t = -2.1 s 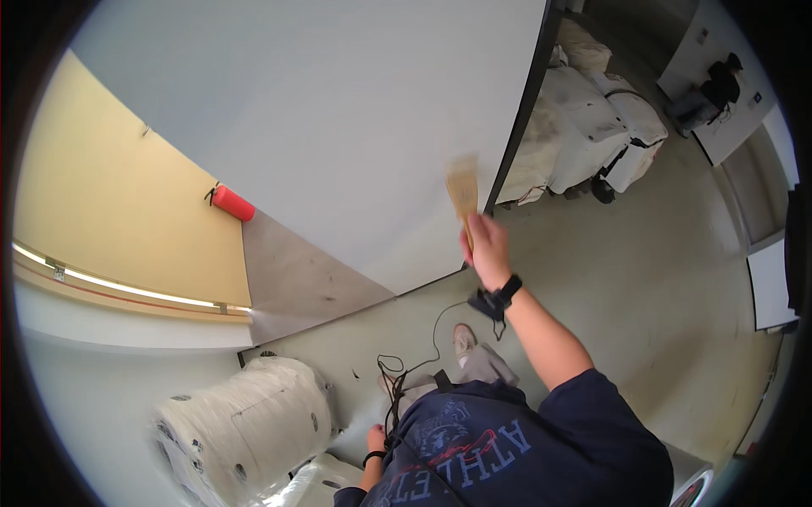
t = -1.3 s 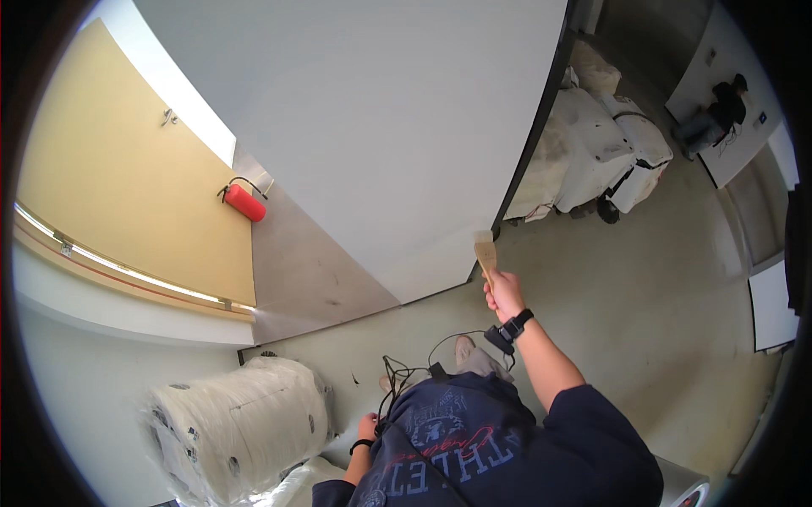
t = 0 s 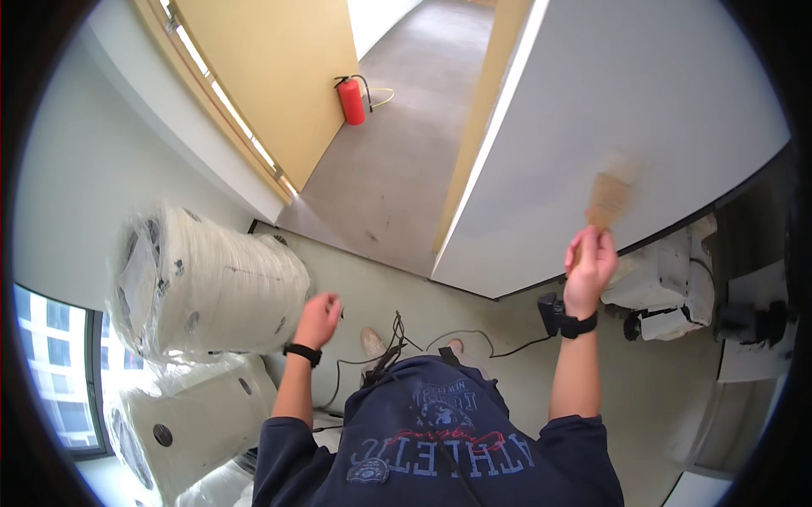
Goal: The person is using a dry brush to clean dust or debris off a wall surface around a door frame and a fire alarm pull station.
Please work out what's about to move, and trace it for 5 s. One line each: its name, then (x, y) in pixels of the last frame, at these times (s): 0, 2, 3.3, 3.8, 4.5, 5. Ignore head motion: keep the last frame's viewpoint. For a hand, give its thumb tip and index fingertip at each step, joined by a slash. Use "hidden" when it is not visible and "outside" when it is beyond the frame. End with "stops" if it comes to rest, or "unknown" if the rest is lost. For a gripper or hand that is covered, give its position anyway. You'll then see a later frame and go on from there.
wooden paint brush: (603, 209) hidden hidden (630, 359) (528, 233) (537, 252)
left hand: (338, 308)/(336, 304) outside/(511, 504) (393, 373)/(410, 279) (282, 331)/(276, 269) (264, 330)/(270, 265) (287, 334)/(286, 266)

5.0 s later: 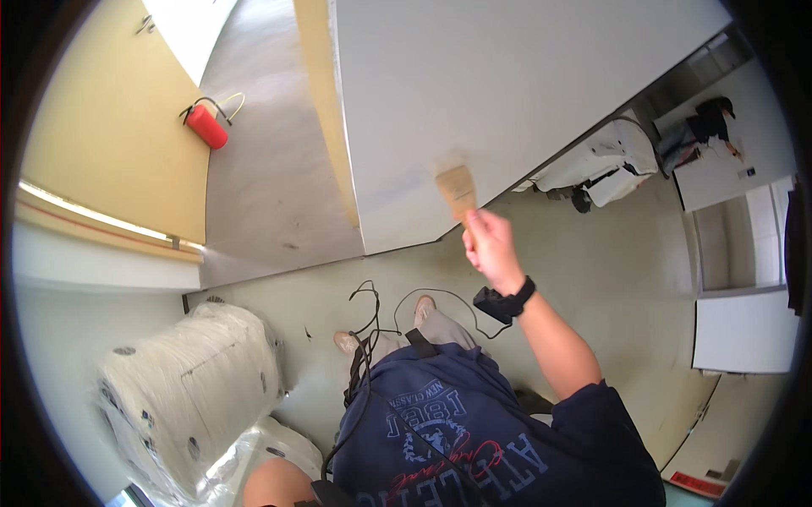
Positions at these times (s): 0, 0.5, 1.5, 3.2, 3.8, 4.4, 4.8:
wooden paint brush: (461, 200) (459, 225) (451, 221) (505, 220) (370, 271) (436, 248) (343, 280)
left hand: (262, 498)/(205, 453) outside/(210, 475) outside unknown
right hand: (473, 211)/(459, 226) (464, 232)/(453, 244) (456, 228)/(456, 245) (500, 228)/(498, 232) (374, 282)/(377, 280) (434, 257)/(435, 257) (352, 284)/(354, 283)

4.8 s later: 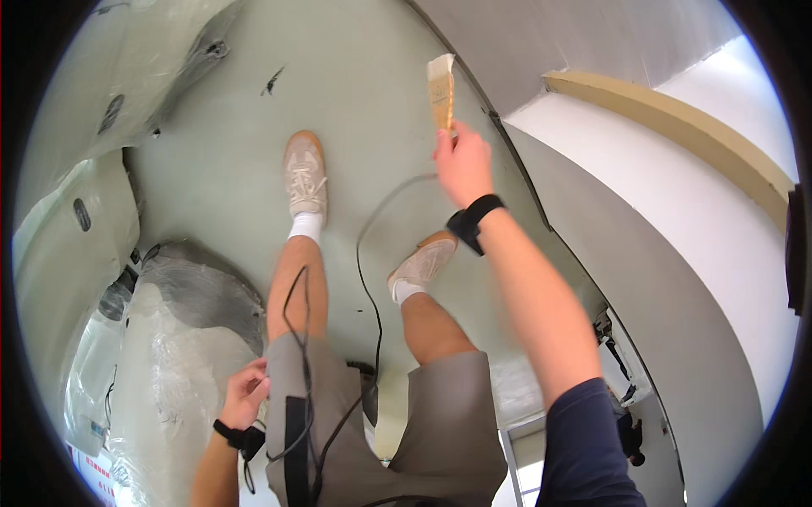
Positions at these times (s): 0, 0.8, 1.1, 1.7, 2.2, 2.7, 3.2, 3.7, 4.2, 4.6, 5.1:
wooden paint brush: (443, 104) (537, 123) (531, 136) (519, 5) hidden hidden hidden hidden hidden hidden hidden
left hand: (267, 383)/(267, 386) (237, 390)/(242, 396) (230, 393)/(236, 403) (196, 381)/(208, 381) unknown
right hand: (445, 135)/(447, 133) (564, 125)/(566, 125) (550, 134)/(562, 132) (598, 70)/(567, 53) unknown

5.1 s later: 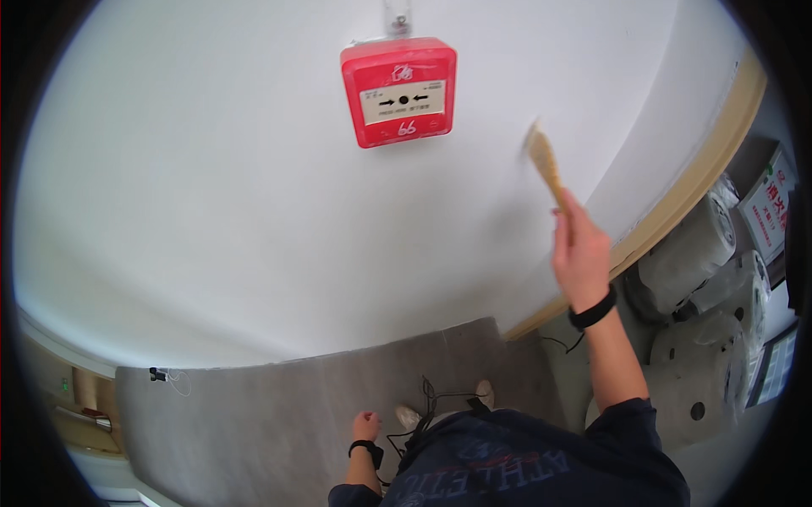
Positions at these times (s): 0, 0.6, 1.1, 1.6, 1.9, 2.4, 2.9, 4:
wooden paint brush: (548, 169) (634, 125) (507, 97) (675, 124) (632, 79) (496, 26) (686, 90) outside
left hand: (378, 414)/(377, 415) (421, 414)/(414, 416) (416, 422)/(410, 424) (423, 421)/(416, 421) (421, 426)/(415, 427) (418, 436)/(416, 434) (426, 420)/(422, 422) (413, 429)/(414, 428)
right hand: (564, 219)/(566, 193) (642, 160)/(641, 145) (546, 149)/(538, 122) (681, 149)/(678, 136) (647, 113)/(642, 98) (556, 76)/(535, 47) (699, 114)/(697, 101) (648, 13)/(631, 6)

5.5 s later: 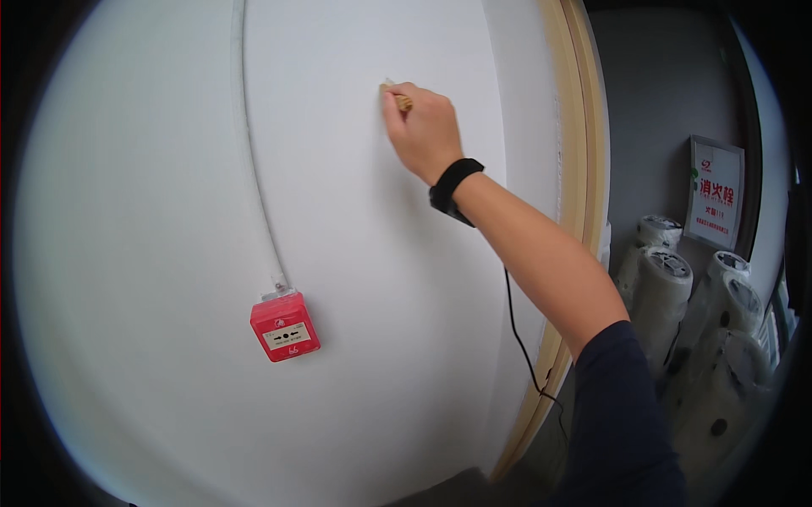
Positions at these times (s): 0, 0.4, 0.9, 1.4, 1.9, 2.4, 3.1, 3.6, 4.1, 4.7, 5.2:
wooden paint brush: (396, 96) (346, 93) (498, 74) (310, 26) (491, 22) outside outside (400, 122) (353, 333) (376, 274) (405, 371)
left hand: outside outside (399, 503)/(401, 503) (399, 495)/(400, 495) (399, 490)/(400, 490) (392, 499)/(393, 499) outside outside outside stops
right hand: (391, 96)/(391, 98) (363, 80)/(354, 87) (500, 66)/(498, 74) (324, 20)/(318, 32) (501, 16)/(495, 18) outside outside (273, 90)/(262, 78) (394, 363)/(374, 357) (402, 309)/(381, 293) (430, 382)/(419, 373)

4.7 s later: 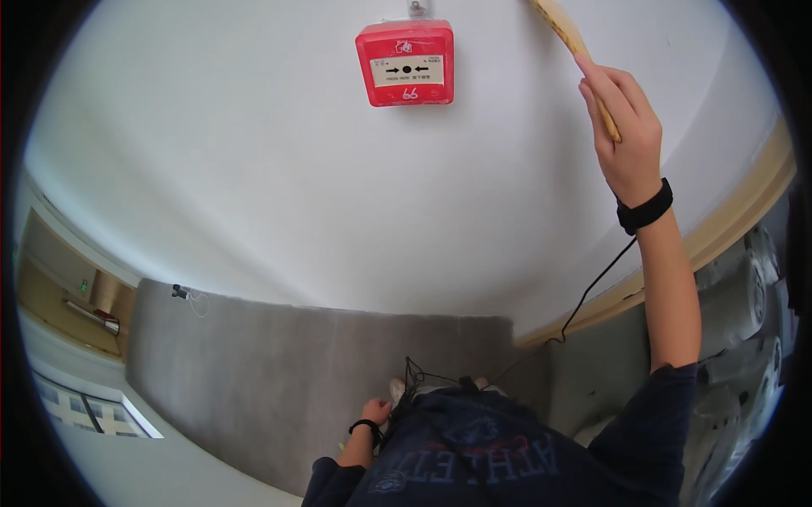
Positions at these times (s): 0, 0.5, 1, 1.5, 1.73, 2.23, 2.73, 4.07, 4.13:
wooden paint brush: (571, 44) (536, 188) (527, 226) (682, 73) (534, 232) (706, 66) (731, 105) (587, 215) (583, 239)
right hand: (582, 107)/(573, 68) (559, 217)/(551, 199) (549, 245)/(540, 229) (663, 76)/(659, 46) (553, 246)/(543, 228) (706, 98)/(704, 89) (727, 120)/(726, 113) (592, 237)/(593, 223) (593, 248)/(594, 237)

